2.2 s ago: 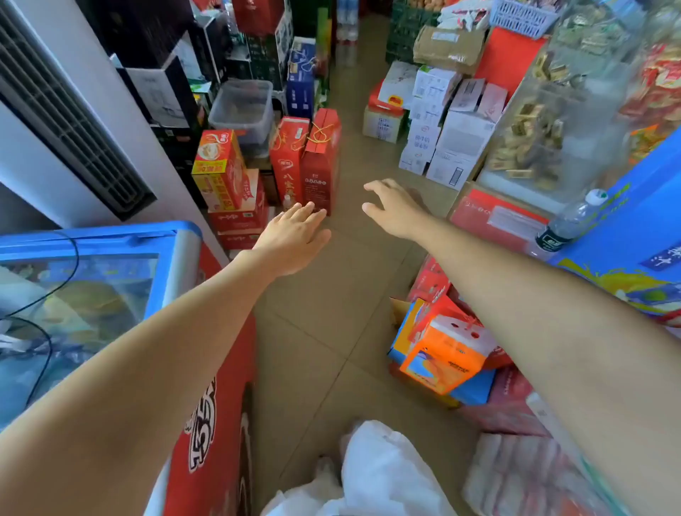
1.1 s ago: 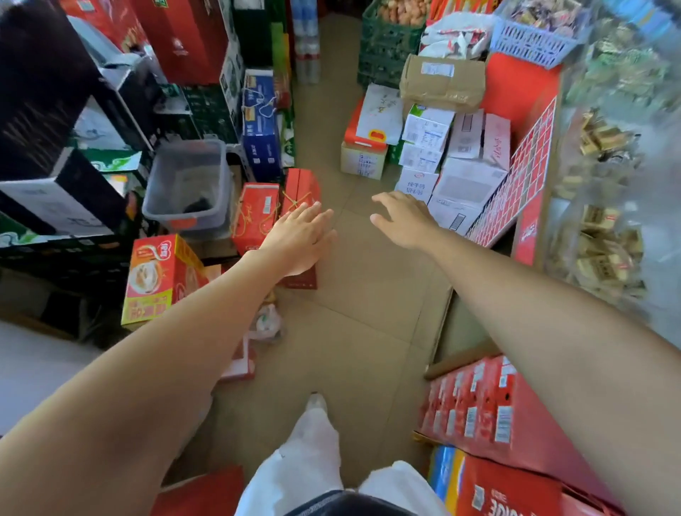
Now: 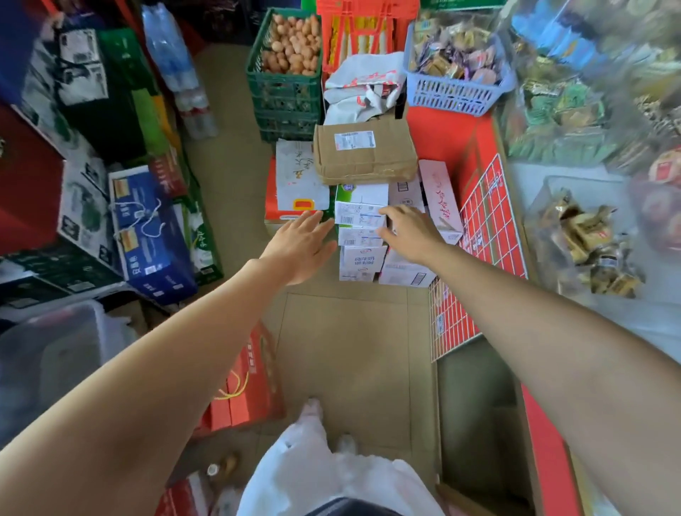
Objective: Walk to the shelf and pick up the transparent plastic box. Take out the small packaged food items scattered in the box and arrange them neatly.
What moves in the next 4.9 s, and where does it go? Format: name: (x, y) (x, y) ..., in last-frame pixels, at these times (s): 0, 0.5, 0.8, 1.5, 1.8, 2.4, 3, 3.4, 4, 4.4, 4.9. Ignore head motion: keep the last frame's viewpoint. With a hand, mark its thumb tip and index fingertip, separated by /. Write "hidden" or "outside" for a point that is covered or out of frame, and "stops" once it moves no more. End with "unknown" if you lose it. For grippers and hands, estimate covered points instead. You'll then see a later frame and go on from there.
small tan wrapped cake: hidden hidden hidden hidden hidden (635, 221) (637, 221) outside outside hidden hidden
small tan wrapped cake: hidden hidden hidden hidden (592, 228) (603, 221) (638, 238) outside outside outside outside
left hand: (334, 239)/(332, 213) (384, 150)/(389, 134) (462, 135)/(475, 120) (576, 191)/(598, 186) (586, 195)/(618, 191) (584, 216)/(623, 217) (623, 222)/(619, 224) outside outside outside (597, 247)/(645, 252)
right hand: (380, 225)/(380, 208) (418, 159)/(423, 147) (502, 142)/(509, 131) (582, 223)/(600, 218) (585, 222)/(616, 220) (591, 220)/(612, 221) (630, 232)/(654, 242) outside outside outside (617, 251)/(643, 259)

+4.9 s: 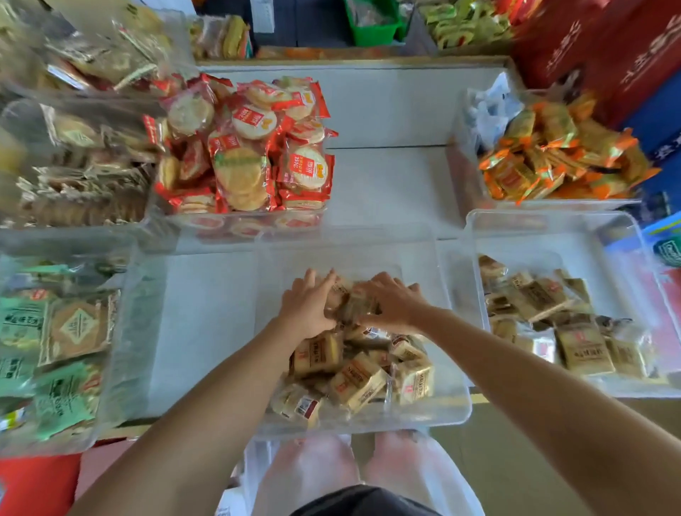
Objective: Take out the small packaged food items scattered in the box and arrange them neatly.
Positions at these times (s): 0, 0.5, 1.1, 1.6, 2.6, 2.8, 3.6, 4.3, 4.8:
bunch of tan wrapped cakes: (336, 298) (337, 300) (333, 313) (318, 287) (521, 293) (506, 293) hidden hidden hidden
bunch of tan wrapped cakes: (360, 306) (364, 324) (362, 327) (361, 307) (590, 266) (576, 273) (540, 299) hidden hidden
bunch of tan wrapped cakes: (317, 354) (317, 354) (317, 354) (317, 354) hidden hidden (320, 348) (384, 294) (539, 321)
small tan wrapped cake: hidden hidden hidden hidden hidden hidden (375, 301) (441, 258) (571, 314)
left hand: (333, 323)/(334, 270) (338, 313)/(341, 280) (322, 332)/(341, 300) (329, 302)/(332, 268) (550, 274)/(539, 247) (535, 267)/(529, 246) (338, 330)/(336, 300) (419, 261)/(395, 246) (567, 318)/(527, 294)
right hand: (355, 318)/(352, 282) (360, 317)/(355, 295) (362, 313)/(358, 306) (370, 298)/(376, 289) (589, 245)/(591, 249) (564, 248)/(557, 242) (375, 317)/(366, 295) (445, 237)/(437, 221) (560, 284)/(553, 276)

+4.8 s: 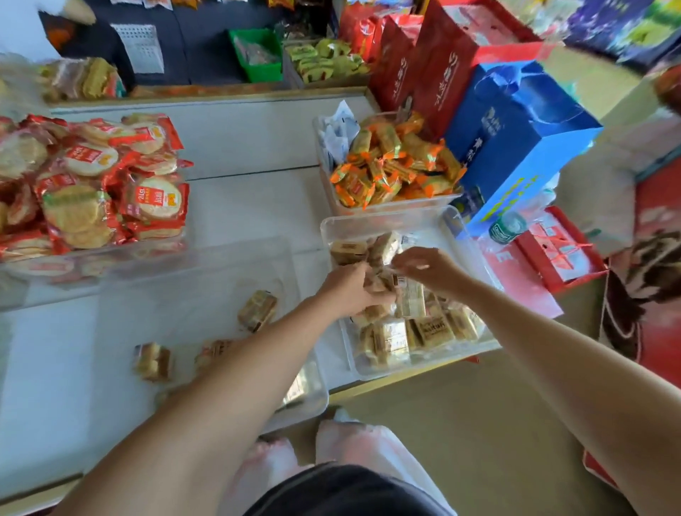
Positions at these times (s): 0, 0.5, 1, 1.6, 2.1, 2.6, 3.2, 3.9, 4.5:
small tan wrapped cake: (154, 362) (154, 362) (154, 362) (172, 311) (166, 310) (151, 311) (135, 311) stops
small tan wrapped cake: (216, 354) (216, 354) (216, 354) (216, 354) (216, 354) (216, 354) (197, 311) (208, 303) (208, 299)
left hand: (398, 298)/(373, 284) (250, 275)/(256, 268) (113, 347)/(112, 312) (132, 319)/(117, 287) (127, 310)/(111, 276) (124, 310)/(110, 275) (127, 317)/(123, 285) (142, 321)/(141, 287) (207, 332)/(208, 297)
right hand: (398, 270)/(391, 265) (281, 260)/(267, 263) (158, 366)/(152, 336) (170, 327)/(170, 292) (197, 321)/(179, 294) (188, 323)/(179, 309) (206, 324)/(202, 294) (224, 314)/(210, 289) (252, 324)/(252, 291)

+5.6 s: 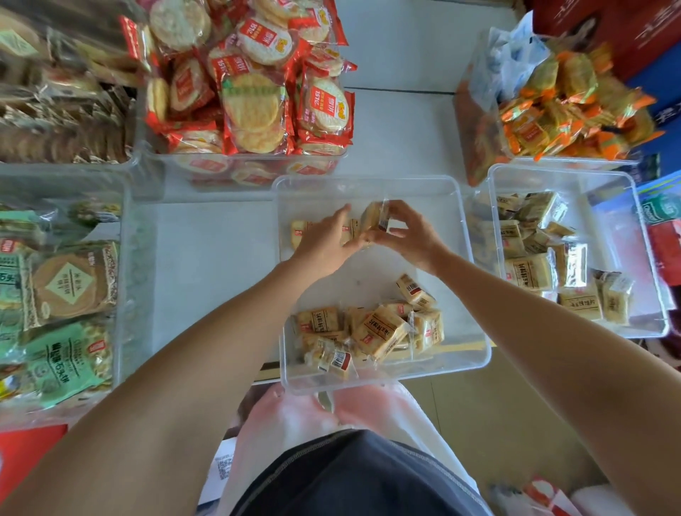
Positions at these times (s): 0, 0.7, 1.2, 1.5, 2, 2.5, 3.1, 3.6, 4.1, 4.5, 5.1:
small tan wrapped cake: (373, 219) (382, 230) (389, 222) (379, 226) (397, 235) (388, 230) (393, 231) stops
small tan wrapped cake: (330, 356) (330, 356) (330, 356) (330, 356) (330, 356) (330, 356) (330, 356) (321, 351) (339, 264) (333, 264) (351, 248)
left hand: (364, 237)/(346, 200) (369, 225)/(357, 227) (387, 232)/(373, 228) (363, 228)/(367, 222) (365, 257)/(372, 227) (356, 262)/(358, 226) (339, 241)/(351, 222) (289, 300)/(282, 259) (340, 307)/(308, 241) (346, 284)/(310, 260) (346, 244)/(319, 241)
right hand: (366, 238)/(376, 210) (383, 253)/(401, 224) (379, 224)/(397, 199) (396, 242)/(396, 206) (399, 249)/(407, 226) (395, 244)/(390, 230) (373, 249)/(365, 235) (332, 376)/(307, 341) (357, 273)/(344, 250) (349, 270)/(346, 236) (345, 277)/(351, 227)

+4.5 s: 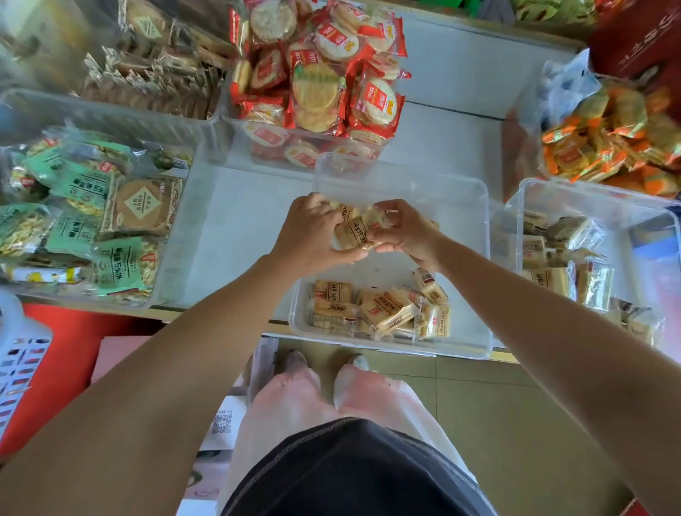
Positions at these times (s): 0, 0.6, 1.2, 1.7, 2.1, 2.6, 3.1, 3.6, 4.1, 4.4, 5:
small tan wrapped cake: (355, 232) (374, 221) (335, 242) (342, 247) stops
small tan wrapped cake: (386, 310) (386, 310) (386, 310) (387, 312) (387, 253) (379, 264) (388, 254) (382, 266) (379, 253) stops
small tan wrapped cake: hidden hidden hidden hidden (376, 311) (376, 311) (376, 311) (376, 311) (376, 311) (375, 311) (385, 245)
left hand: (363, 248)/(336, 228) (370, 217)/(348, 212) (323, 233)/(328, 199) (331, 237)/(330, 204) (330, 236)/(332, 212) (331, 228)/(332, 212) (336, 227)/(338, 219) (337, 224)/(341, 217) (337, 226)/(339, 212) (341, 227)/(341, 211) (386, 237)/(374, 239)
right hand: (369, 242)/(372, 214) (363, 245)/(378, 205) (342, 257)/(347, 240) (379, 312)/(367, 287) (390, 268)/(382, 236) (365, 251)/(403, 221) (378, 245)/(406, 226) (381, 274)/(376, 248) (372, 258)/(382, 241) (377, 308)/(382, 290) (389, 246)/(402, 218)

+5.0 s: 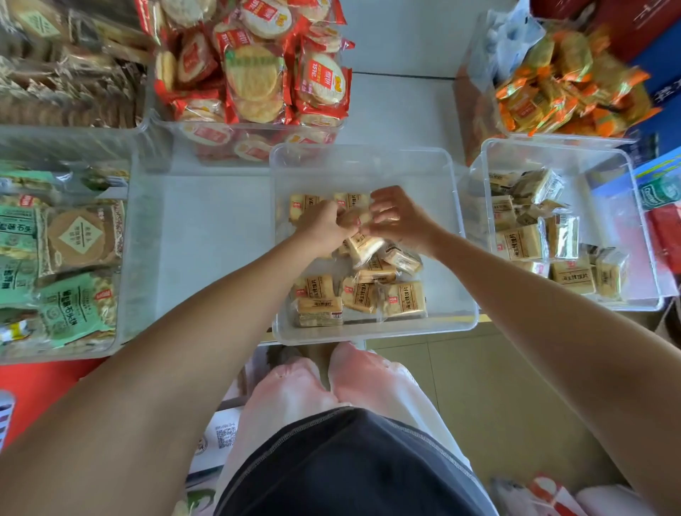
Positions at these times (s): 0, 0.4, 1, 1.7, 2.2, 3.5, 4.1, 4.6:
small tan wrapped cake: (359, 232) (382, 216) (345, 196) (310, 203) stops
small tan wrapped cake: (319, 306) (319, 306) (319, 306) (319, 306) (315, 288) (361, 203) stops
left hand: (358, 224)/(345, 227) (349, 232)/(351, 217) (322, 200)/(321, 190) (286, 212)/(282, 175) (289, 231)/(288, 218) (329, 236)/(327, 193) (345, 241)/(347, 199) (366, 273)/(361, 262)
right hand: (363, 233)/(371, 201) (384, 228)/(386, 196) (350, 208)/(348, 176) (312, 274)/(310, 258) (332, 291)/(323, 276) (370, 217)/(368, 187) (374, 219)/(377, 205) (388, 265)/(390, 244)

